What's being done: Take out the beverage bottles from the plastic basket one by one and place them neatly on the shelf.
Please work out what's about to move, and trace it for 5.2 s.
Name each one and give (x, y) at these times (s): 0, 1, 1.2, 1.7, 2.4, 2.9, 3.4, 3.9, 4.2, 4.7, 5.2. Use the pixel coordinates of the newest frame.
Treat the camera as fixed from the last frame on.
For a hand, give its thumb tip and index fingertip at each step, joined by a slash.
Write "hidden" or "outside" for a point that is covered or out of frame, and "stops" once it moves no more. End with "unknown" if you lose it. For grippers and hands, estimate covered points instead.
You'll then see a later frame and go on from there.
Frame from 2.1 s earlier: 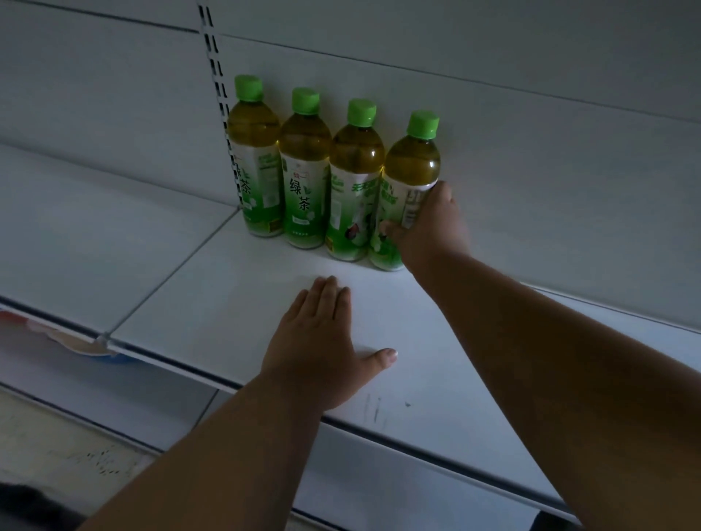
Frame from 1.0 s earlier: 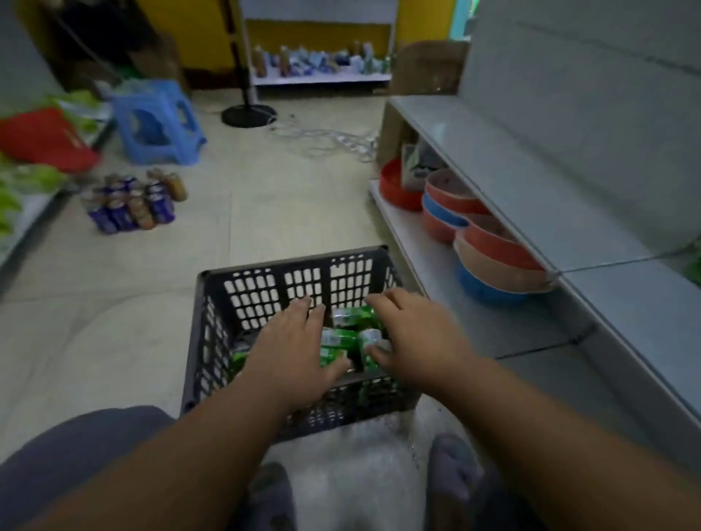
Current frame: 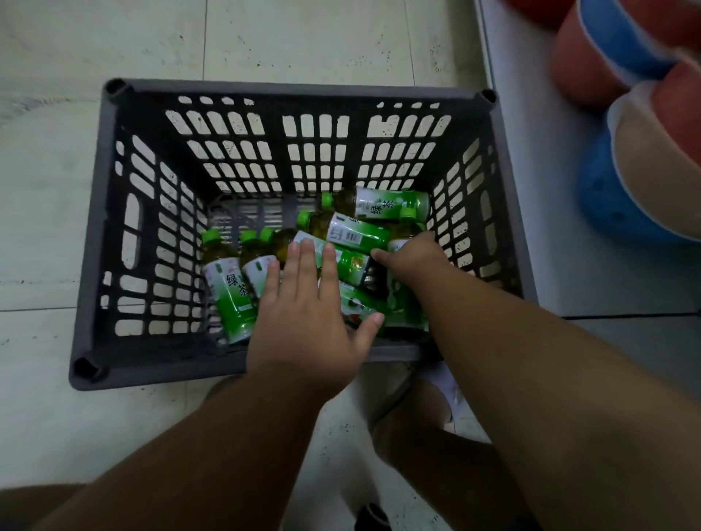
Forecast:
green tea bottle: (404, 285) outside hidden hidden hidden outside outside hidden hidden hidden hidden
left hand: (377, 309)/(324, 240) (557, 416)/(423, 214) unknown
right hand: (372, 253)/(425, 239) outside unknown

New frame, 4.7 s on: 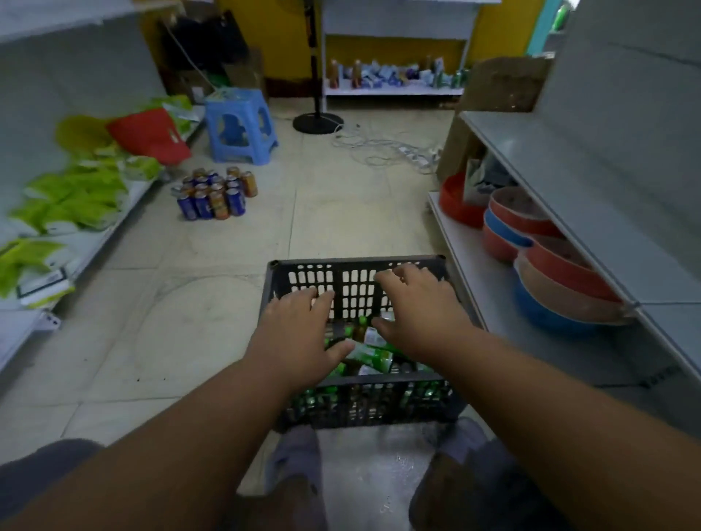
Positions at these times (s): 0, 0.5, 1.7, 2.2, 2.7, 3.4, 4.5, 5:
green tea bottle: hidden (319, 350) (322, 369) (317, 348) (357, 279) outside outside outside
left hand: (357, 337)/(330, 283) (321, 350)/(300, 319) (313, 345)/(286, 316) (312, 343)/(284, 316) (345, 314)/(302, 276) outside/(628, 258) outside outside
right hand: (370, 316)/(375, 269) (332, 340)/(335, 312) (313, 362)/(332, 342) (302, 352)/(315, 333) (331, 257)/(351, 249) outside outside outside

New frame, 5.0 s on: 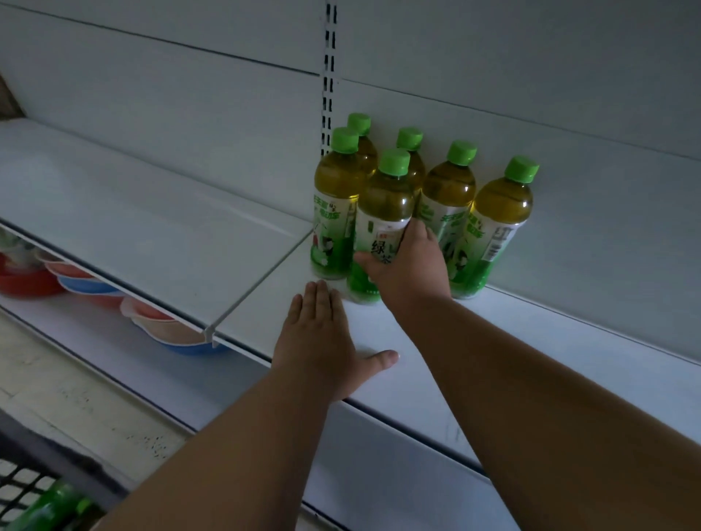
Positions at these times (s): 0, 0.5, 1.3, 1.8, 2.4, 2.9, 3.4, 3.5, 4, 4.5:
right hand: (354, 255)/(397, 227) (367, 281)/(417, 239) unknown

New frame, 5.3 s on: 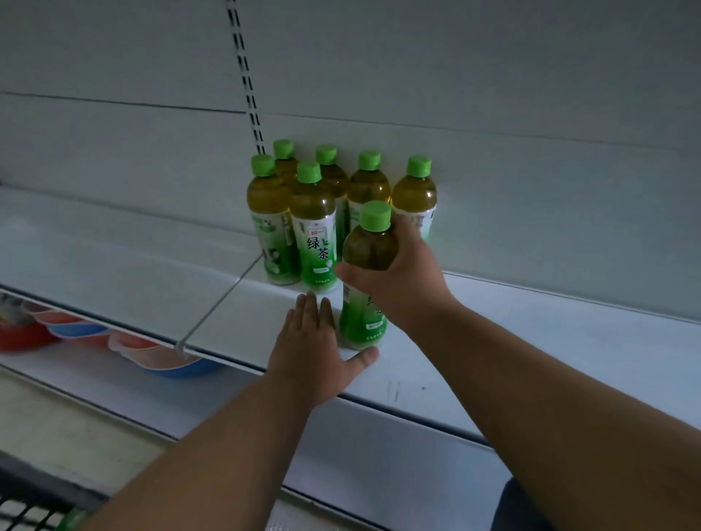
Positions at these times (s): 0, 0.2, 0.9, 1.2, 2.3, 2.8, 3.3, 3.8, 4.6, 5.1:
green tea bottle: (367, 276) (363, 275) (357, 234) stops
green tea bottle: outside outside outside outside outside outside outside outside hidden (321, 285)
left hand: (375, 349)/(323, 294) (375, 352)/(324, 298) (374, 353)/(325, 297) (368, 345)/(322, 294) outside outside outside outside outside (342, 365)/(290, 297)
right hand: (333, 269)/(370, 221) (336, 284)/(373, 249) (342, 258)/(379, 229) (341, 301)/(390, 246) outside outside outside outside unknown

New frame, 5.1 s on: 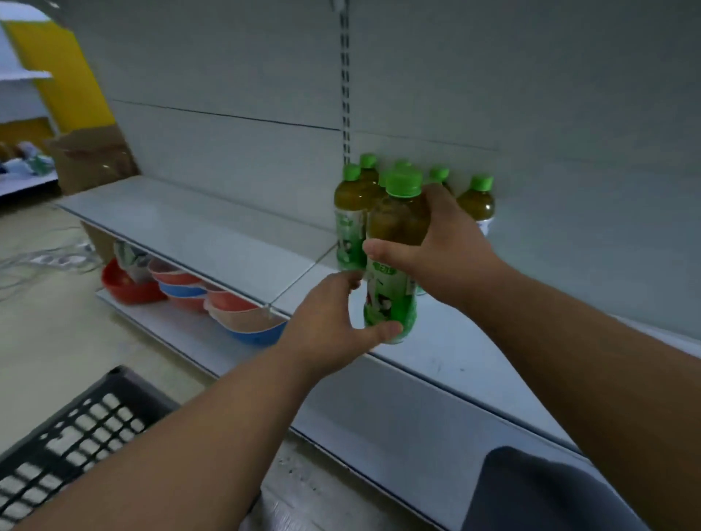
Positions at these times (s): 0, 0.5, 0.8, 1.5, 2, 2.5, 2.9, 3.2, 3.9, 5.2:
green tea bottle: (394, 257) (461, 263) (455, 258) (461, 245) stops
green tea bottle: outside outside outside outside outside outside outside outside outside (334, 274)
left hand: (399, 325)/(363, 272) (458, 341)/(403, 295) (456, 335)/(407, 293) (457, 336)/(406, 293) (292, 377)/(272, 338) outside outside outside outside (361, 340)/(322, 286)
right hand: (361, 243)/(394, 198) (434, 258)/(473, 232) (447, 294)/(466, 285) (441, 282)/(469, 271) (316, 359)/(311, 309) outside outside outside outside (302, 270)/(339, 231)

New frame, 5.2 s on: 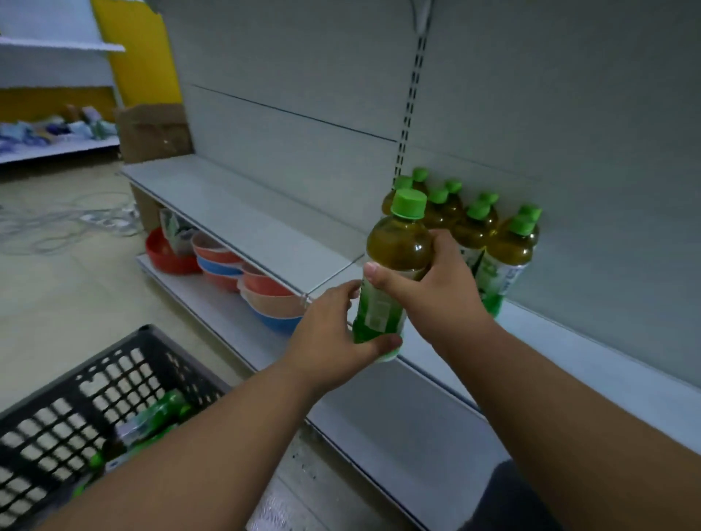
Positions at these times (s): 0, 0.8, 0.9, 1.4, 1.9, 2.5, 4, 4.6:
green tea bottle: (390, 276) (385, 254) (383, 246) (384, 238) (381, 246) stops
green tea bottle: (95, 464) (95, 464) (95, 464) (95, 464) (95, 464) (95, 464) (103, 450) (106, 332)
left hand: (404, 340)/(370, 285) (386, 308)/(352, 269) (386, 311)/(351, 268) (384, 312)/(351, 269) (222, 365)/(179, 312) (61, 487)/outside (89, 495)/(16, 508) (123, 404)/(67, 365)
right hand: (366, 268)/(401, 239) (364, 277)/(391, 262) (362, 269)/(390, 256) (363, 266)/(397, 254) (212, 332)/(221, 284) (57, 466)/(44, 424) (79, 476)/(80, 444) (18, 350)/(75, 299)

